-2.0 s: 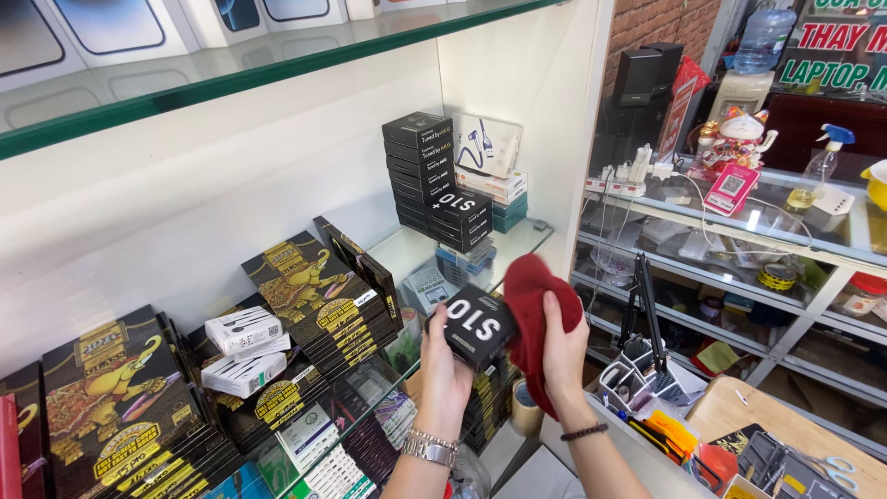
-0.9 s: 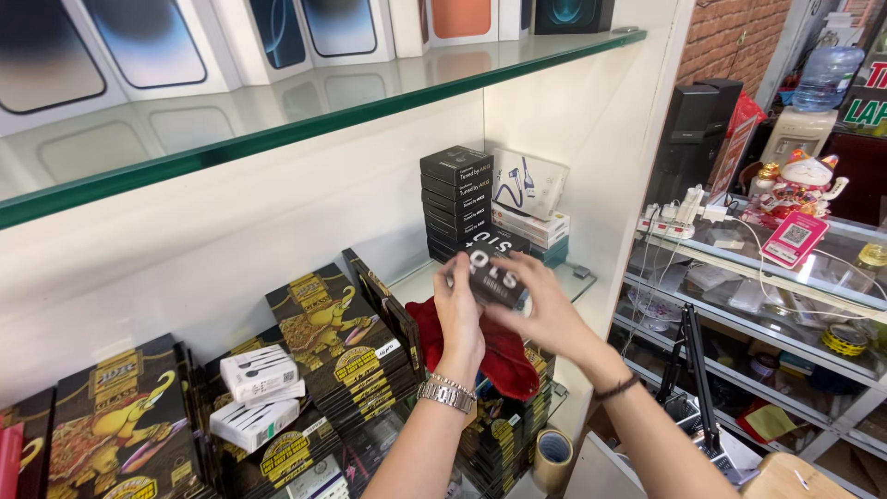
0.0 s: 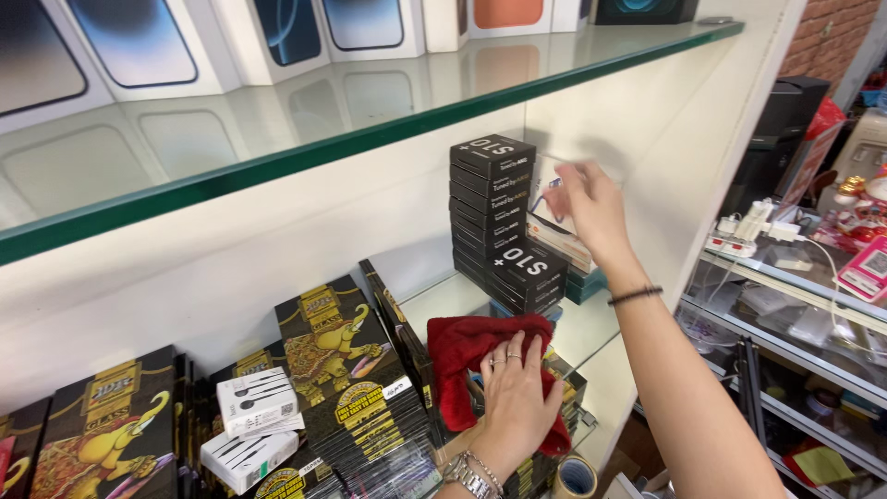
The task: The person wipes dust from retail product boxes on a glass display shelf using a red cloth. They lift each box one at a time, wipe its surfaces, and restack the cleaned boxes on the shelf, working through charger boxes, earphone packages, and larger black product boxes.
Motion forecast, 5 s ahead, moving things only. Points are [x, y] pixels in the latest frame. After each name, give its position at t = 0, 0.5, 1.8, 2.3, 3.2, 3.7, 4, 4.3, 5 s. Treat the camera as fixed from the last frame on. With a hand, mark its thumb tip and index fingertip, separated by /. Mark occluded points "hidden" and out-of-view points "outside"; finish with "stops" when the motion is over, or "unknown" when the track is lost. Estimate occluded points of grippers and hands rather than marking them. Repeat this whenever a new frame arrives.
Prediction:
red cloth: [471, 358] [546, 399] [546, 399] [546, 399] [546, 399] [546, 399] [546, 399] [546, 399] [520, 445]
black S10+ box: [492, 154] [492, 154] [492, 154] [495, 155] [475, 162] [449, 170] stops
short stack of black S10+ boxes: [528, 274] [528, 274] [515, 285] [474, 305] [491, 306] [493, 308] [492, 309] [490, 298] [482, 316]
tall stack of black AKG boxes: [489, 215] [489, 215] [489, 215] [490, 219] [475, 224] [450, 231] stops
left hand: [563, 384]/[536, 338] [503, 283]/[476, 272] [526, 319]/[472, 288] [494, 332]/[429, 307] [477, 300]/[436, 296] [477, 306]/[437, 304] [475, 309]/[441, 314] [474, 295]/[446, 301] [478, 396]/[472, 358]
right hand: [560, 162]/[551, 168] [573, 237]/[561, 238] [558, 301]/[551, 290] [525, 255]/[523, 236] [516, 232]/[495, 236] [493, 242]/[473, 256] [510, 246]/[490, 258] [514, 283]/[505, 285] [484, 403]/[482, 366]

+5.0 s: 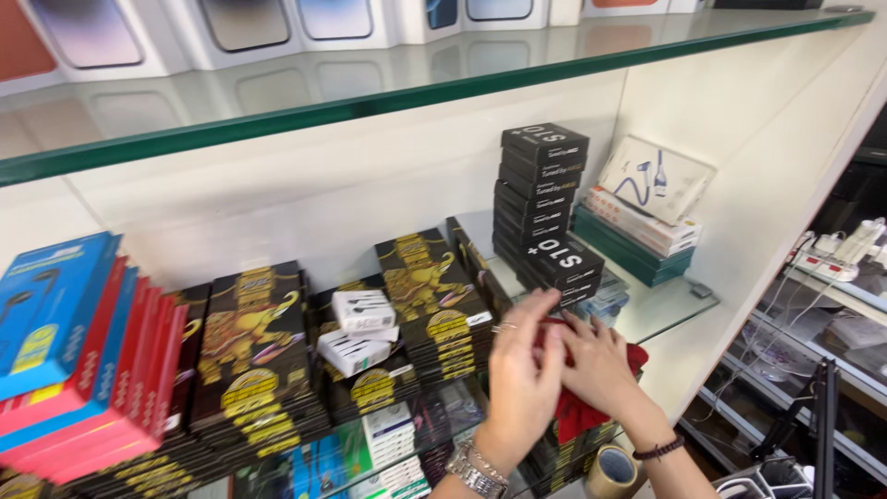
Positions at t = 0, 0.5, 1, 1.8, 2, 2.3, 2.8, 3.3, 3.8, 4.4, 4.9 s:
red cloth: [579, 388] [551, 359] [545, 394] [563, 470] [556, 433] [570, 435] [642, 392] [616, 351] [554, 385] [601, 392] [612, 435]
small white earphone box: [363, 309] [364, 308] [470, 367] [540, 414] [551, 432] [544, 381] [586, 280] [551, 241] [556, 248] stops
small white earphone box: [374, 333] [374, 333] [374, 333] [374, 333] [374, 333] [374, 333] [374, 333] [374, 333] [376, 324] [518, 390] [564, 423]
left hand: [553, 329]/[552, 297] [371, 333]/[343, 303] [475, 413]/[445, 333] [551, 434]/[546, 400] [559, 448]/[557, 404] [552, 388]/[561, 370] [589, 274]/[563, 256] [452, 244]/[442, 230] [381, 347]/[356, 310] [525, 421]/[518, 349] [574, 418]/[574, 384]
right hand: [546, 356]/[547, 325] [554, 345]/[570, 334] [534, 400]/[572, 341] [582, 382]/[573, 352] [566, 363]/[567, 344] [574, 406]/[587, 385] [593, 323]/[626, 277] [544, 265]/[583, 234] [557, 304]/[595, 287] [614, 380]/[636, 344] [632, 408]/[628, 380]

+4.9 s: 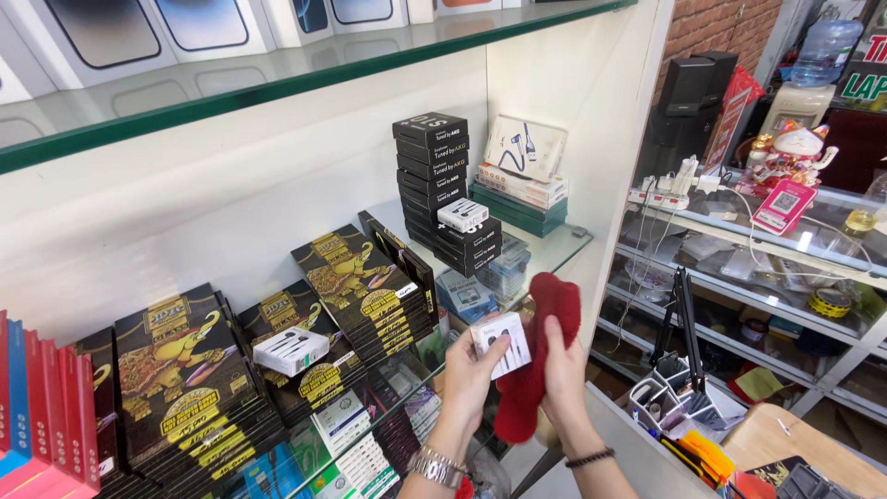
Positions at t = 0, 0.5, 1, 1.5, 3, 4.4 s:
red cloth: [541, 347] [524, 310] [557, 306] [537, 267] [513, 322] [535, 308]
small white earphone box: [502, 344] [492, 315] [515, 277] [470, 193] [463, 199] [463, 199]
small white earphone box with green label: [291, 349] [291, 349] [291, 349] [291, 349] [308, 327] [483, 300]
left hand: [508, 337]/[503, 313] [503, 325]/[494, 300] [519, 280]/[496, 249] [481, 198]/[448, 181] [319, 348]/[286, 315] [484, 313]/[471, 272]
right hand: [549, 317]/[542, 300] [527, 319]/[506, 308] [556, 290]/[543, 281] [538, 210]/[524, 220] [550, 288]/[524, 285] [533, 278]/[533, 268]

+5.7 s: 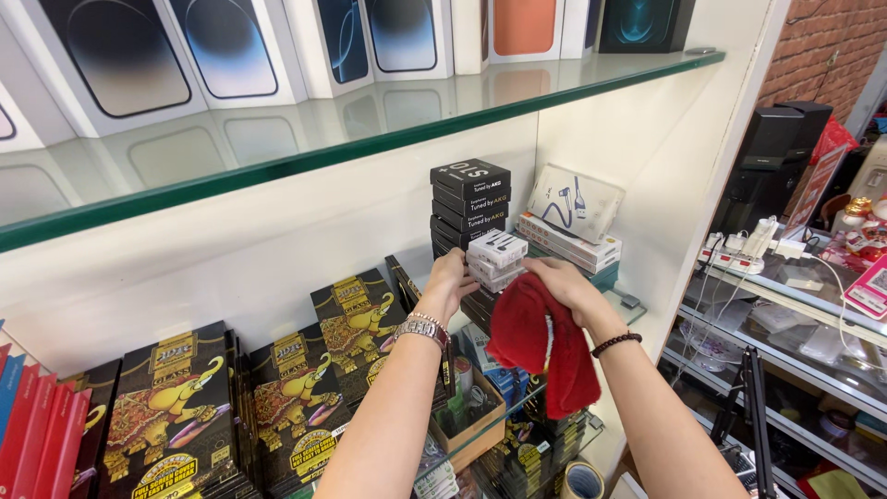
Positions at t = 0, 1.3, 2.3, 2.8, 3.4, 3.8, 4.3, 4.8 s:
red cloth: [541, 333] [540, 330] [428, 486] outside outside outside outside [372, 477]
stack of red and blue earphone packs: [42, 437] [42, 437] [42, 437] [62, 456] [289, 366] [316, 363] [310, 371] [287, 405]
blue earphone pack: outside outside outside [10, 353] [220, 294] [219, 347] [139, 402] [142, 390]
red earphone pack: outside outside outside outside [208, 377] [234, 377] [200, 397] [200, 397]
left hand: [466, 236]/[478, 250] [483, 241]/[501, 239] [343, 432]/[342, 411] outside [173, 428]/[188, 379] [255, 416]/[256, 380] [256, 401]/[269, 377] [186, 410]/[97, 412]
right hand: [528, 259]/[522, 269] [527, 263]/[522, 248] [398, 470]/[412, 454] outside/[77, 461] [285, 465]/[293, 386] [313, 461]/[325, 382] [323, 462]/[330, 420] [364, 391]/[352, 397]

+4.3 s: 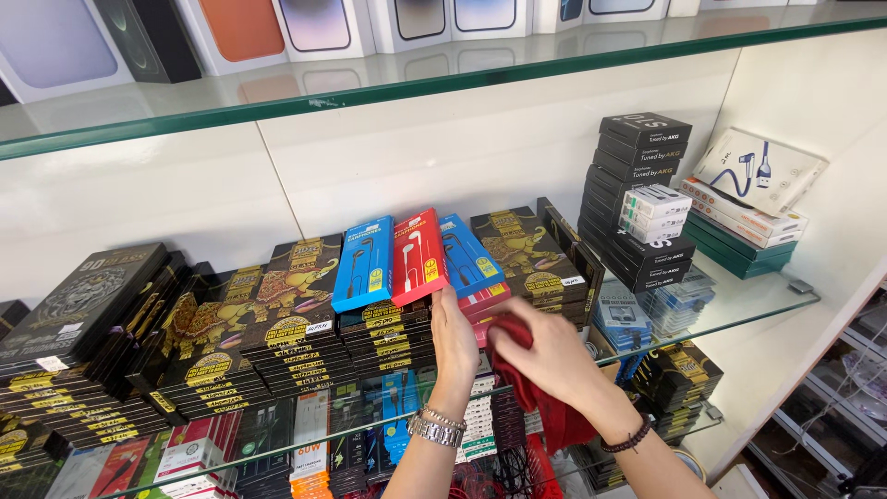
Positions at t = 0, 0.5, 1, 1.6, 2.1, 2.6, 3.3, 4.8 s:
red cloth: [541, 388] [517, 366] [610, 347] [688, 365] [675, 386] [675, 399] [653, 350] [653, 350]
blue earphone pack: [364, 262] [367, 254] [591, 274] [649, 306] [640, 378] [658, 319] [594, 257] [713, 264]
left hand: [441, 282]/[443, 272] [397, 273]/[344, 259] [579, 389]/[543, 306] [613, 340]/[652, 339] [657, 390]/[654, 363] [653, 337]/[647, 312] [605, 273]/[585, 246] [674, 311]/[674, 279]
right hand: [492, 335]/[494, 311] [523, 298]/[508, 302] [619, 316]/[632, 280] [635, 354]/[670, 313] [673, 331]/[680, 312] [673, 358]/[656, 350] [651, 308]/[658, 258] [691, 295]/[692, 281]

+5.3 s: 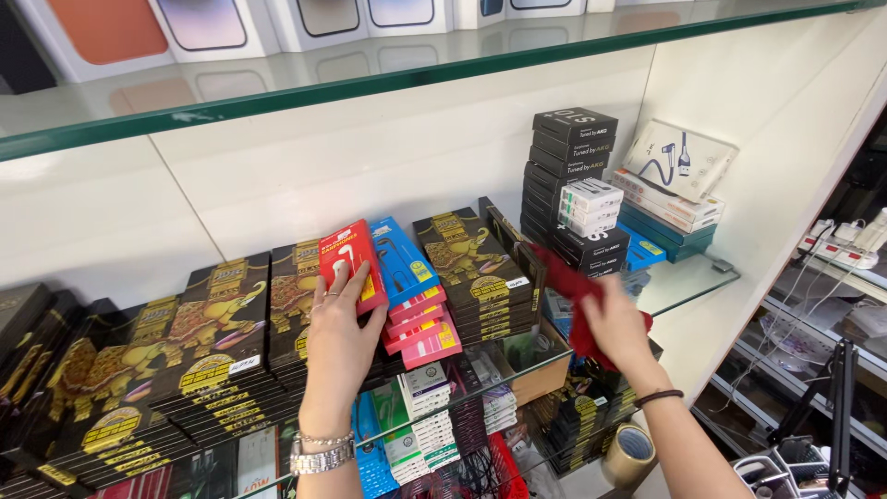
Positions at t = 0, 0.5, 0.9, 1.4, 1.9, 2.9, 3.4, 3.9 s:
red cloth: [582, 302] [645, 332] [677, 367] [708, 367] [681, 382] [665, 390] [572, 302] [576, 263]
red earphone pack: [351, 266] [600, 274] [597, 311] [627, 353] [648, 346] [610, 342] [510, 294] [639, 258]
left hand: [389, 306]/[365, 258] [600, 376]/[609, 328] [601, 304]/[613, 294] [634, 358]/[626, 340] [646, 354]/[641, 332] [593, 307]/[610, 302] [502, 292]/[491, 269] [645, 245]/[633, 235]
right hand: [585, 293]/[597, 277] [630, 325]/[633, 302] [624, 364]/[633, 349] [696, 325]/[686, 307] [684, 357]/[664, 338] [636, 407]/[669, 362] [537, 290]/[550, 256] [628, 346]/[674, 289]

